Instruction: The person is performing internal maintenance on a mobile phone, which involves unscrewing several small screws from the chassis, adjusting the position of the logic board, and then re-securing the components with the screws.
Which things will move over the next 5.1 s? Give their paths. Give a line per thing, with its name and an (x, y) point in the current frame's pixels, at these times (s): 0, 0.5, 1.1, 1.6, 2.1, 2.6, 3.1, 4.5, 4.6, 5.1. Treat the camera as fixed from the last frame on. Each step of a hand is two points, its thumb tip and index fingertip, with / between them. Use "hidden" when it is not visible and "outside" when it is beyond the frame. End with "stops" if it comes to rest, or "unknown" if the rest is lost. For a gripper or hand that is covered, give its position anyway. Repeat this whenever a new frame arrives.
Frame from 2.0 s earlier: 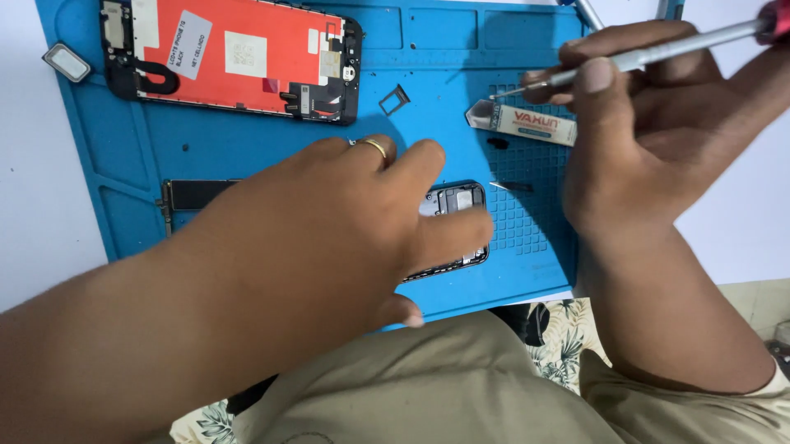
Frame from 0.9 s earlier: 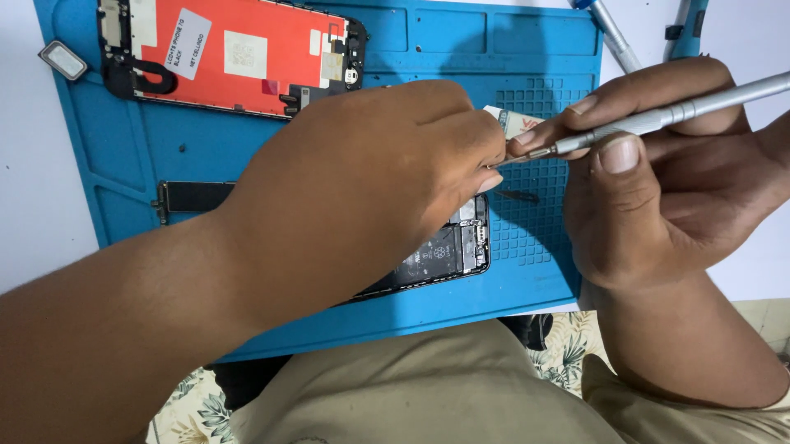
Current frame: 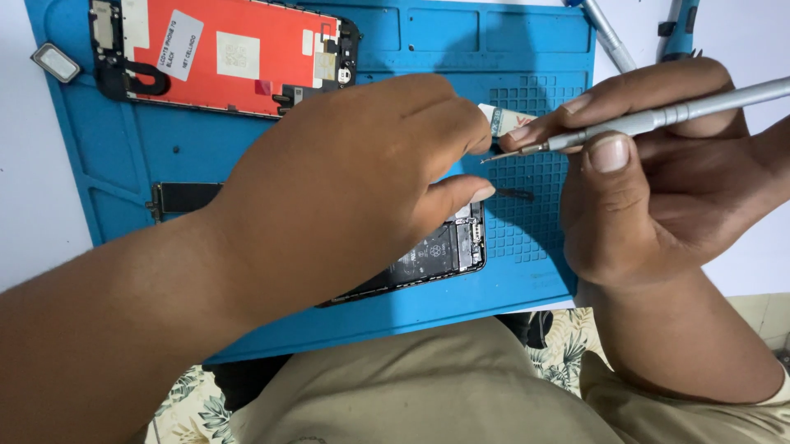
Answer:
silver screwdriver with red cap: (648, 121) (641, 286) (581, 308) (578, 314) (567, 311) (540, 328) (548, 320) (557, 319) (568, 303) (601, 147)
left hand: (481, 197)/(466, 152) (446, 209)/(409, 257) (444, 231)/(417, 255) (444, 231)/(415, 256) (441, 228)/(404, 256) (437, 225)/(415, 260) (438, 231)/(419, 257) (437, 240)/(429, 253) (436, 243)/(423, 256) (442, 206)/(408, 245)
right hand: (611, 134)/(730, 68) (601, 280)/(581, 264) (527, 300)/(514, 272) (524, 302)/(511, 275) (690, 316)/(515, 266) (504, 340)/(567, 345) (525, 329)/(591, 339) (513, 323)/(564, 312) (518, 300)/(555, 282) (592, 167)/(585, 132)

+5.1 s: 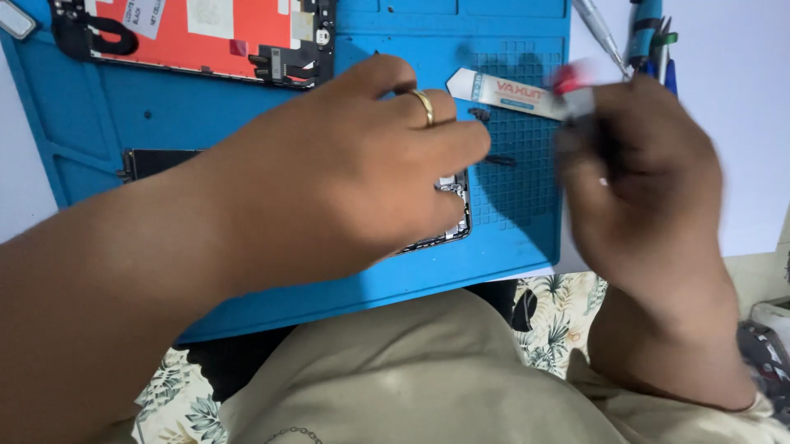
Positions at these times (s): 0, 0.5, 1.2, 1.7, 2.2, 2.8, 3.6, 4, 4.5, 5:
silver screwdriver with red cap: (580, 111) (523, 106) (551, 218) (561, 234) (560, 271) (490, 266) (489, 279) (483, 284) (488, 290) (502, 266)
small black bracket: (479, 115) hidden hidden (497, 219) (506, 222) (462, 224) (466, 228) (467, 222) (468, 227) hidden
left hand: (428, 172)/(395, 213) (439, 155)/(408, 175) (487, 207)/(479, 213) (483, 201)/(452, 218) (481, 188)/(461, 195) (446, 214)/(401, 227) (433, 209)/(425, 213) (435, 212)/(425, 213) (435, 205)/(415, 214) (428, 195)/(401, 223)
right hand: (572, 131)/(565, 97) (507, 122)/(513, 107) (506, 220)/(515, 214) (501, 236)/(526, 217) (517, 236)/(521, 225) (487, 265)/(478, 228) (491, 256)/(480, 231) (489, 247)/(473, 229) (484, 260)/(479, 235) (473, 248)/(474, 224)

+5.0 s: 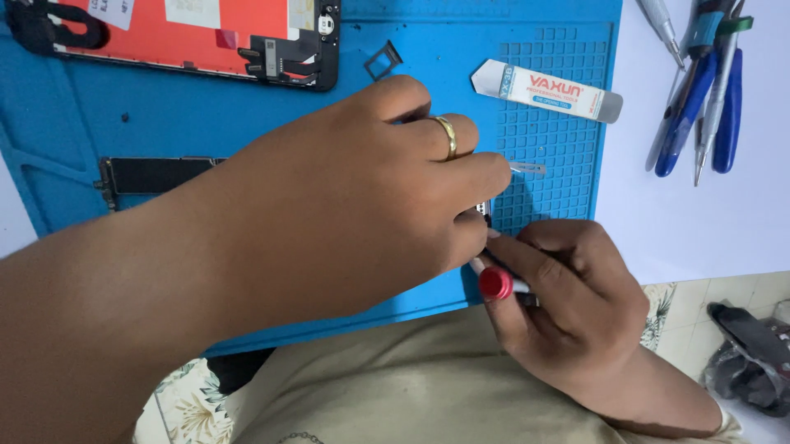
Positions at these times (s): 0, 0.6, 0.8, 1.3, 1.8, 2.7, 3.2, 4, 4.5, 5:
silver screwdriver with red cap: (523, 289) (530, 260) (526, 267) (534, 264) (509, 278) (507, 320) (517, 327) (526, 259) (551, 248) (582, 311)
left hand: (443, 207)/(411, 237) (457, 213)/(425, 229) (465, 214)/(423, 227) (461, 213)/(420, 230) (456, 193)/(403, 230) (444, 215)/(431, 228) (439, 213)/(434, 221) (453, 199)/(426, 222) (496, 231)/(458, 247) (501, 239)/(444, 257)
right hand: (492, 266)/(493, 239) (486, 252)/(504, 233) (487, 255)/(498, 233) (485, 246)/(491, 230) (539, 256)/(499, 233) (488, 330)/(497, 252) (491, 320)/(505, 260) (507, 236)/(512, 241) (523, 252)/(500, 245) (506, 277)/(528, 255)

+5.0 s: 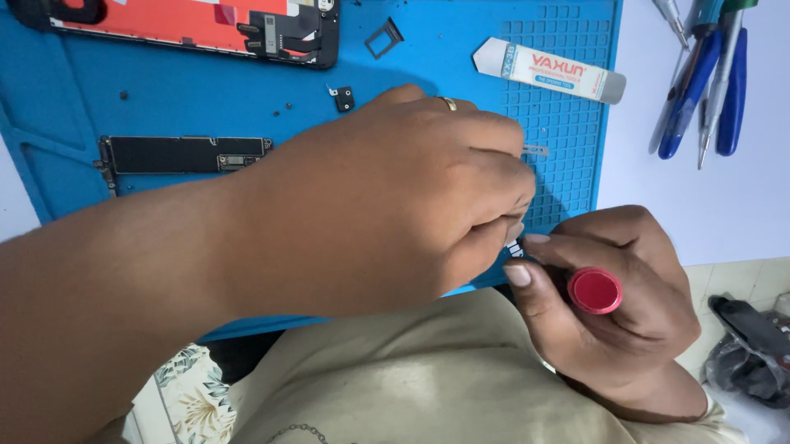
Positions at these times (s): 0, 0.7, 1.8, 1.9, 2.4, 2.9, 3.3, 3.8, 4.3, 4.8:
silver screwdriver with red cap: (590, 294) (510, 288) (503, 282) (503, 281) (516, 302) (506, 279) (508, 282) (737, 186) (703, 125) (696, 121)
small black bracket: (515, 248) (491, 232) hidden hidden hidden hidden hidden hidden hidden hidden
left hand: (510, 220)/(453, 240) (466, 174)/(441, 198) (457, 185)/(424, 215) (454, 188)/(429, 216) (469, 190)/(416, 235) (459, 192)/(424, 225) (456, 204)/(428, 233) (440, 170)/(427, 215) (451, 172)/(430, 210) (449, 179)/(434, 207)
right hand: (514, 262)/(535, 239) (504, 260)/(515, 236) (519, 264)/(499, 225) (501, 290)/(501, 225) (505, 312)/(505, 238) (505, 290)/(497, 232) (504, 295)/(496, 231) outside/(720, 155) (625, 107)/outside (623, 104)/outside

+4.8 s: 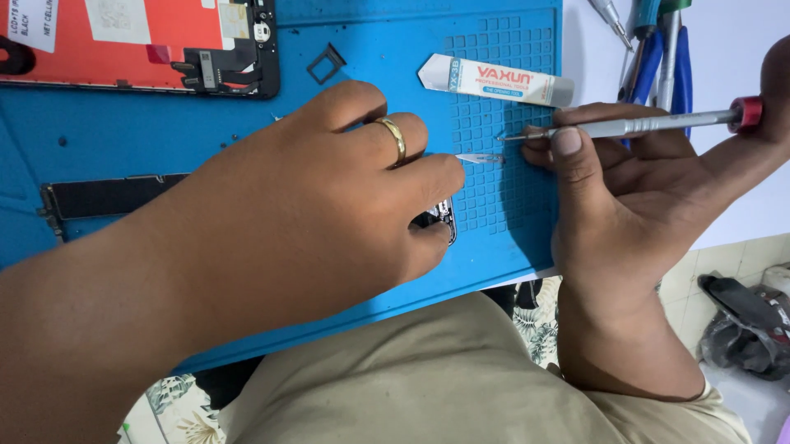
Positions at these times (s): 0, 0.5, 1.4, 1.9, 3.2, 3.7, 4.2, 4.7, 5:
silver screwdriver with red cap: (634, 126) (621, 147) (611, 156) (655, 143) (607, 194) (602, 192) (575, 245) (568, 243) (566, 244)
left hand: (402, 198)/(390, 227) (423, 164)/(426, 190) (438, 179)/(427, 192) (469, 162)/(432, 184) (465, 192)/(439, 194) (455, 206)/(446, 180) (402, 194)/(381, 240) (397, 214)/(375, 246) (403, 215)/(376, 244)
right hand: (566, 113)/(762, 66) (576, 141)/(739, 65) (576, 157)/(706, 102) (643, 141)/(621, 152) (578, 187)/(719, 182) (573, 185)/(675, 183) (522, 239)/(624, 243) (516, 238)/(608, 253) (513, 238)/(619, 244)

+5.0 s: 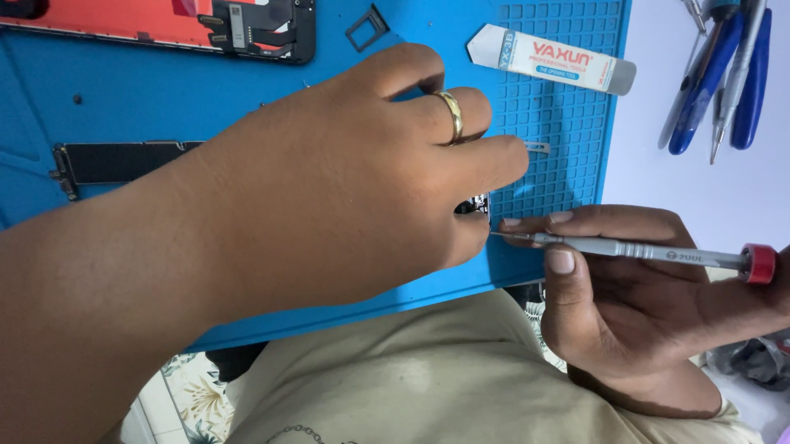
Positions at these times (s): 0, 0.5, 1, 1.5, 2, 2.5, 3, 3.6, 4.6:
silver screwdriver with red cap: (633, 249) (630, 278) (595, 305) (592, 301) (606, 304) (748, 168) (685, 127) (681, 133) (692, 177)
left hand: (440, 203)/(409, 233) (444, 200)/(413, 232) (451, 200)/(402, 239) (445, 185)/(398, 239) (447, 188)/(406, 231) (448, 178)/(423, 219) (446, 182)/(433, 212) (440, 173)/(431, 205) (433, 152)/(410, 206)
right hand: (563, 237)/(714, 257) (543, 273)/(537, 270) (547, 311)/(567, 291) (548, 315)/(638, 339) (548, 320)/(647, 341) (742, 167)/(743, 148) (695, 120)/outside (662, 119)/outside (652, 166)/outside

